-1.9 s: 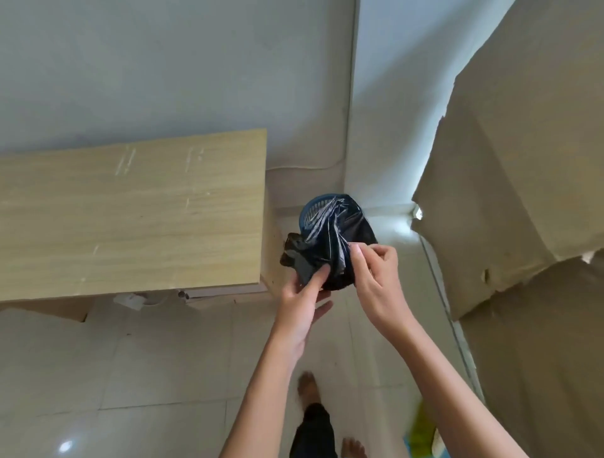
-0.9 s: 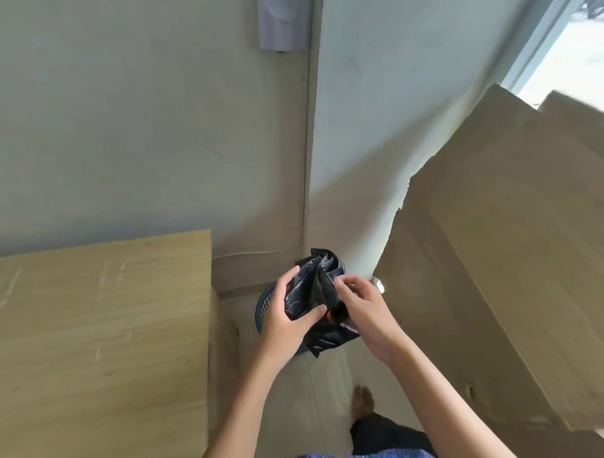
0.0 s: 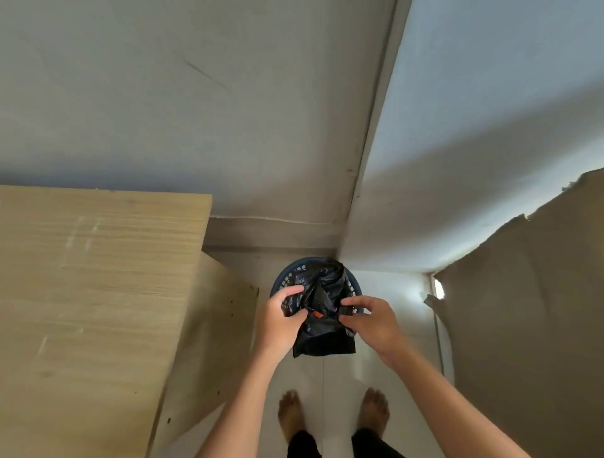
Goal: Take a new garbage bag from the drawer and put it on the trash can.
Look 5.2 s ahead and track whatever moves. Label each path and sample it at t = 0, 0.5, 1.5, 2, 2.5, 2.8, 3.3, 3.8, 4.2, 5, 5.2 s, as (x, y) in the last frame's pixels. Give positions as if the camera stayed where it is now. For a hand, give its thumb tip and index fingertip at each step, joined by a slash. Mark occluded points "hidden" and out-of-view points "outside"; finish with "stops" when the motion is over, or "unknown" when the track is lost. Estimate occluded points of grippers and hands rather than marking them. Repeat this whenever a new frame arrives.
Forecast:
black garbage bag: (323, 308) (315, 290) (324, 302) (334, 315) (329, 315) (324, 312) (332, 313) (327, 322) (322, 322) (327, 339) (329, 347)
left hand: (305, 308)/(307, 286) (308, 297)/(308, 283) (301, 319)/(304, 314) (291, 346)/(291, 339) (252, 321)/(255, 314) (303, 329)/(293, 318) (339, 340)/(320, 322) (321, 338)/(317, 331) (313, 332)/(307, 321) (306, 354)/(295, 336) (305, 365)/(297, 345)
right hand: (340, 319)/(340, 305) (317, 295)/(319, 296) (348, 298)/(350, 298) (379, 323)/(376, 334) (399, 312)/(397, 318) (356, 311)/(373, 310) (365, 325)/(369, 318) (347, 342)/(358, 326) (344, 328)/(348, 319) (361, 342)/(359, 327) (364, 351)/(364, 337)

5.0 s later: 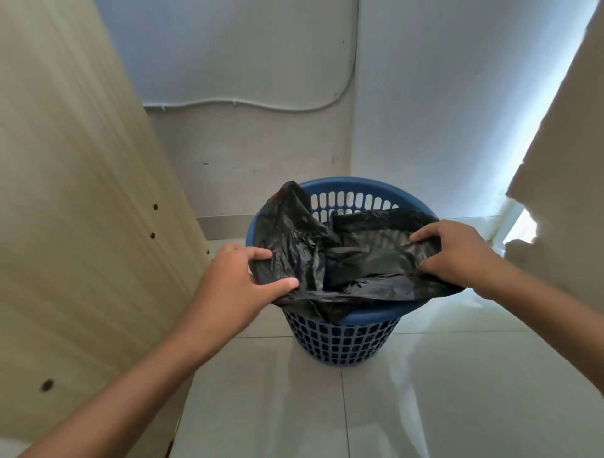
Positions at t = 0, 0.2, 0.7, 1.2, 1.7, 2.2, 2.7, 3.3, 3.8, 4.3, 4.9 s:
black garbage bag: (344, 260) (352, 270) (349, 257) (362, 288) (367, 268) (358, 260) (362, 250) (367, 246) (369, 259) (365, 265) (370, 271)
left hand: (298, 280)/(273, 252) (297, 304)/(279, 269) (255, 312)/(249, 287) (282, 351)/(248, 341) (313, 229)/(331, 228) (278, 204)/(296, 188) (286, 189)/(289, 206) (329, 315)/(326, 283) (311, 333)/(316, 321) (307, 344)/(311, 333) (279, 245)/(268, 240)
right hand: (420, 265)/(409, 239) (432, 280)/(425, 253) (444, 258)/(461, 241) (492, 318)/(499, 282) (407, 224)/(392, 224) (434, 205)/(420, 170) (443, 198)/(444, 196) (394, 323)/(405, 297) (410, 325)/(414, 321) (419, 356)/(432, 357) (423, 248)/(430, 226)

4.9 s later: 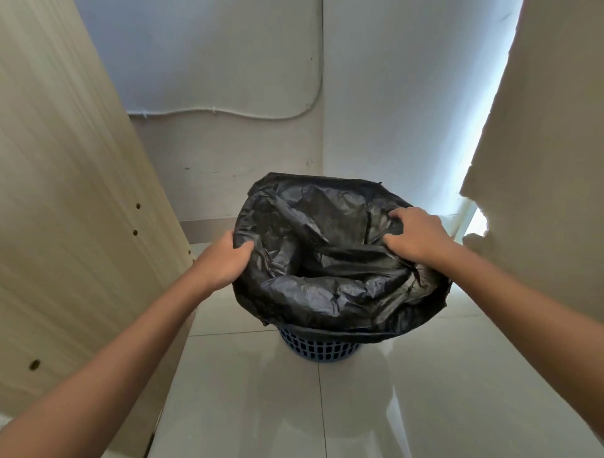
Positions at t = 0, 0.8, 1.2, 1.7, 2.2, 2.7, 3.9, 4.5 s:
black garbage bag: (338, 259) (341, 262) (339, 275) (343, 281) (341, 277) (330, 272) (322, 284) (326, 298)
left hand: (255, 237)/(246, 234) (315, 230)/(329, 217) (304, 187)/(295, 183) (293, 187)/(290, 179) (294, 181)/(289, 191) (256, 207)/(245, 194) (284, 305)/(283, 299) (288, 291)/(297, 279)
right hand: (383, 237)/(389, 218) (342, 222)/(339, 215) (341, 195)/(359, 190) (363, 179)/(369, 196) (367, 175)/(374, 199) (381, 208)/(375, 188) (363, 305)/(367, 298) (358, 316)/(364, 309)

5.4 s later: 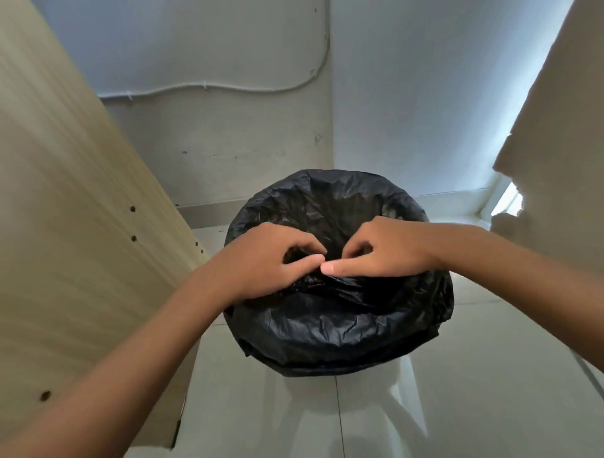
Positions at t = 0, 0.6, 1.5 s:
left hand: (326, 260)/(330, 253) (293, 355)/(300, 320) (274, 282)/(272, 246)
right hand: (320, 271)/(338, 279) (382, 342)/(383, 322) (398, 276)/(399, 296)

